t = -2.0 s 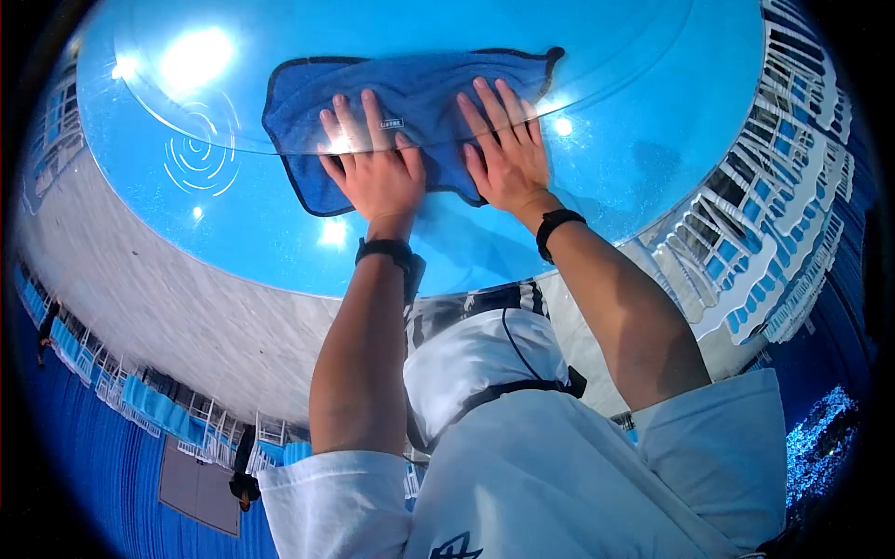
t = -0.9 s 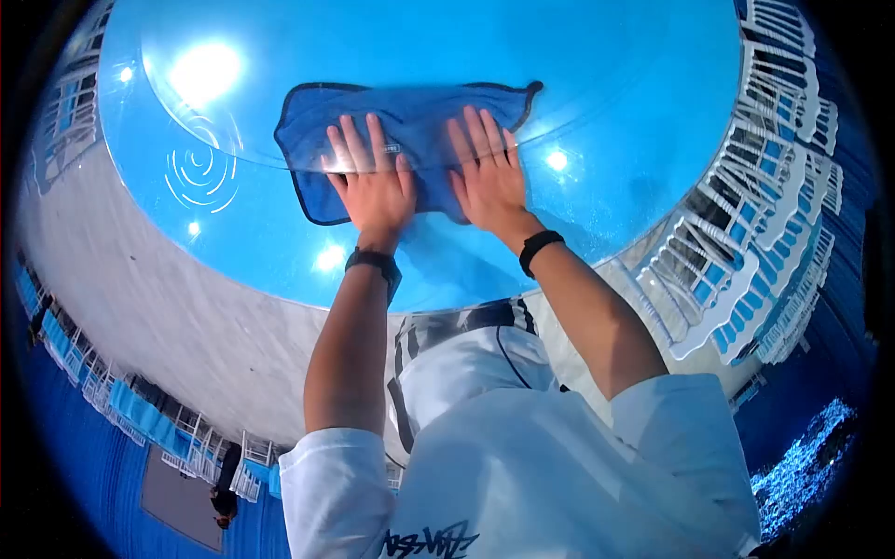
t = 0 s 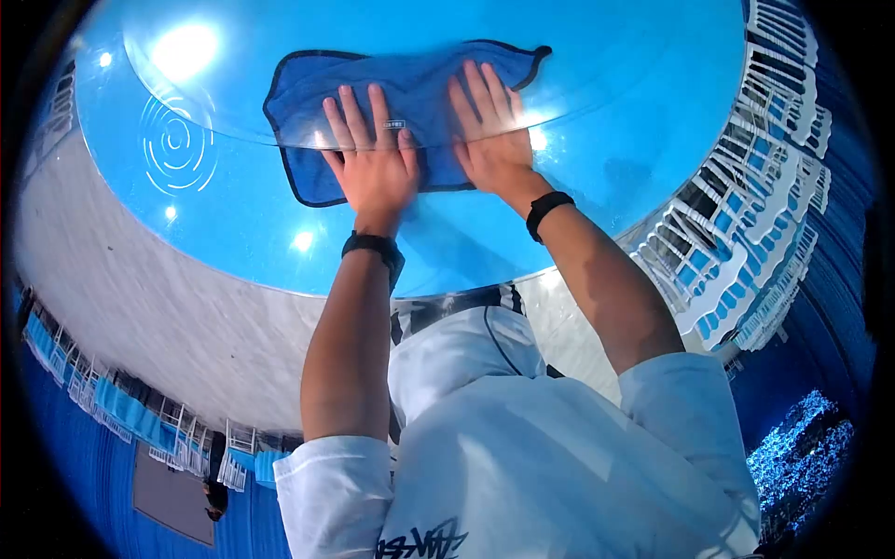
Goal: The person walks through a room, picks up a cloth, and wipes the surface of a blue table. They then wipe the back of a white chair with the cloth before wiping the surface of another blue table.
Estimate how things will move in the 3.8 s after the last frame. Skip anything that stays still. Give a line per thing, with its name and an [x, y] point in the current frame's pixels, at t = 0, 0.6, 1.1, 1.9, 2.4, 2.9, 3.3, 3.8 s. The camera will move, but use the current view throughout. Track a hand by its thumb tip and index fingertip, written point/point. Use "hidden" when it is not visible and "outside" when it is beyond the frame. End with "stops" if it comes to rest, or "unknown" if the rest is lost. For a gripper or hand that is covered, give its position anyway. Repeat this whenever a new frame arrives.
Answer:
left hand: [403, 128]/[376, 84] [414, 110]/[379, 70] [416, 110]/[378, 70] [423, 113]/[385, 73] [420, 111]/[389, 69] [418, 111]/[391, 70] [419, 111]/[397, 71] unknown

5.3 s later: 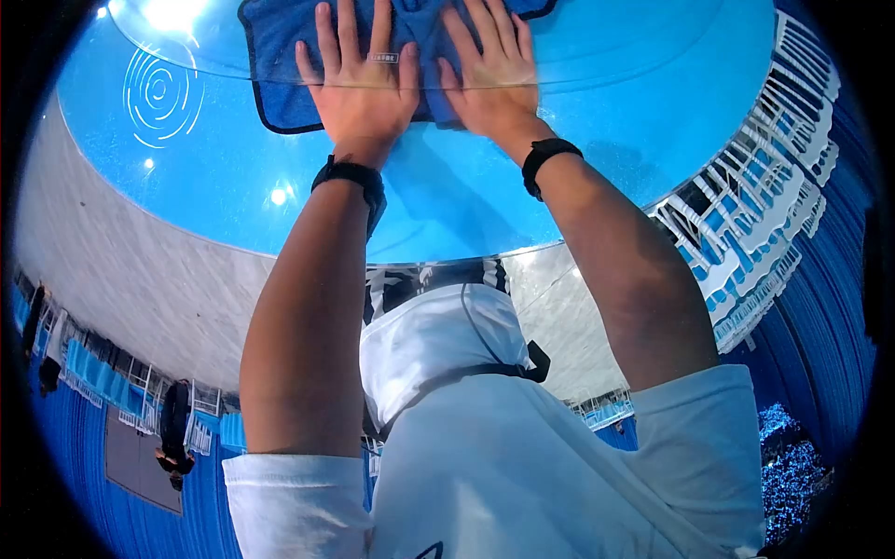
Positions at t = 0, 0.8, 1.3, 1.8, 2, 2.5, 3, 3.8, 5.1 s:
blue cloth with black trim: [396, 49] [392, 50] [391, 51] [382, 71] [370, 155] [351, 168] [350, 168] [373, 159] [378, 61]
left hand: [404, 49]/outside [411, 52]/outside [413, 50]/outside [406, 102]/[379, 54] [384, 197]/[366, 161] [319, 174]/[301, 181] [320, 173]/[301, 181] [327, 171]/[304, 178] [146, 172]/[117, 166]
right hand: [444, 63]/[453, 6] [444, 66]/[450, 10] [441, 65]/[443, 10] [429, 80]/[438, 34] [424, 182]/[429, 154] [426, 36]/[382, 74] [427, 2]/[371, 47] [390, 198]/[363, 166] [349, 112]/[329, 49]

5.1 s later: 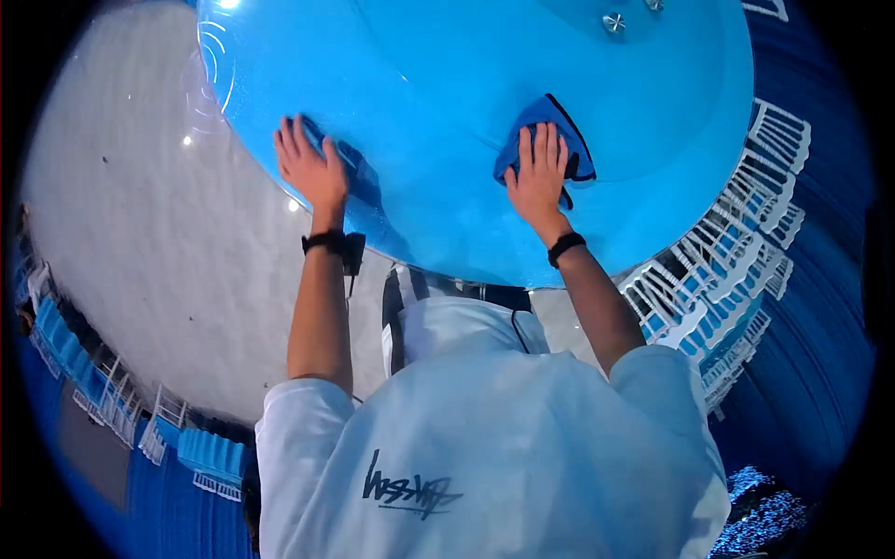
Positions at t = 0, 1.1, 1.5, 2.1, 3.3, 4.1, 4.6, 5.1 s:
blue cloth with black trim: [545, 148] [473, 95] [630, 172] [477, 143] [614, 189] [455, 113] [541, 166] [634, 171]
right hand: [512, 169]/[524, 130] [442, 119]/[436, 80] [614, 187]/[619, 161] [480, 147]/[482, 106] [636, 193]/[640, 165] [441, 120]/[438, 87] [568, 177]/[577, 143] [654, 175]/[666, 147]

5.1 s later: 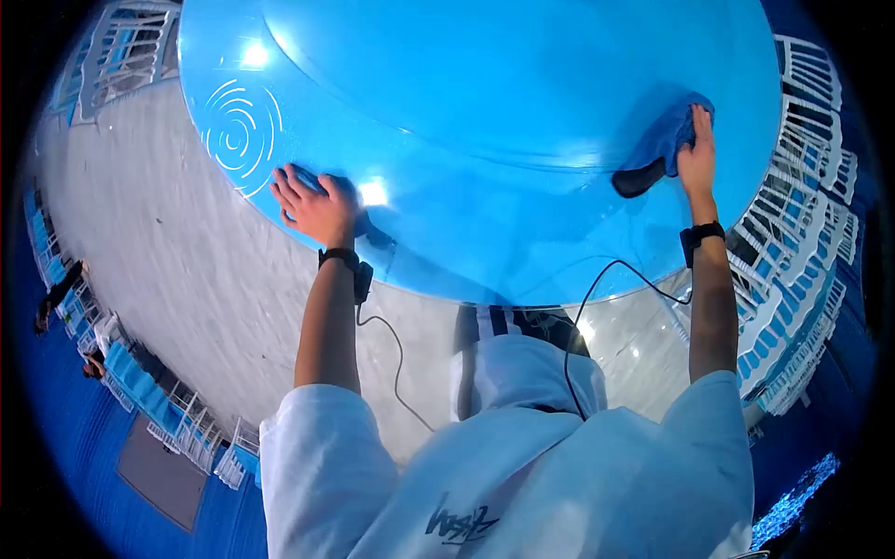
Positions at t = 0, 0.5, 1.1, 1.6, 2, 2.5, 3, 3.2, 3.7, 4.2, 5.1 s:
blue cloth with black trim: [664, 144] [523, 177] [424, 127] [621, 181] [636, 163] [400, 130] [528, 149] [600, 159] [673, 151] [404, 184] [636, 166]
right hand: [689, 143]/[693, 105] [502, 201]/[510, 152] [406, 135]/[383, 101] [621, 182]/[617, 146] [626, 178]/[627, 141] [388, 166]/[361, 130] [519, 178]/[494, 137] [596, 180]/[581, 139] [671, 152]/[675, 120] [393, 212]/[369, 192] [616, 180]/[624, 144]

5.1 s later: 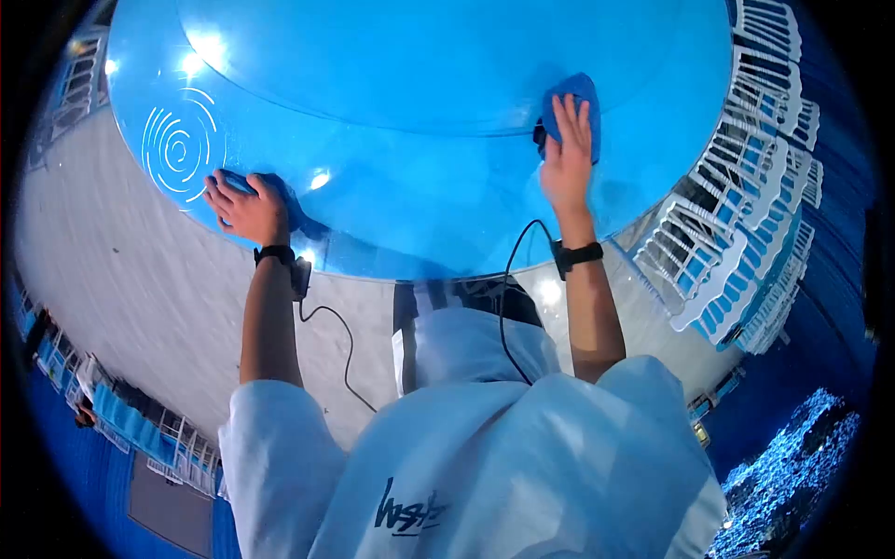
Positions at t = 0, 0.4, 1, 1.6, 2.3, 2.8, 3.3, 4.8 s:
blue cloth with black trim: [569, 119] [408, 94] [183, 78] [248, 165] [555, 193] [481, 101] [339, 84] [608, 226]
left hand: [250, 174]/[216, 170] [245, 175]/[211, 170] [222, 191]/[200, 181] [227, 183]/[216, 170] [350, 88]/[372, 89] [365, 89]/[395, 99] [361, 90]/[380, 93] [358, 130]/[370, 140]
right hand: [549, 136]/[553, 98] [371, 124]/[362, 76] [173, 119]/[154, 104] [238, 209]/[220, 188] [517, 203]/[529, 168] [446, 118]/[445, 70] [331, 120]/[311, 80] [574, 234]/[587, 205]

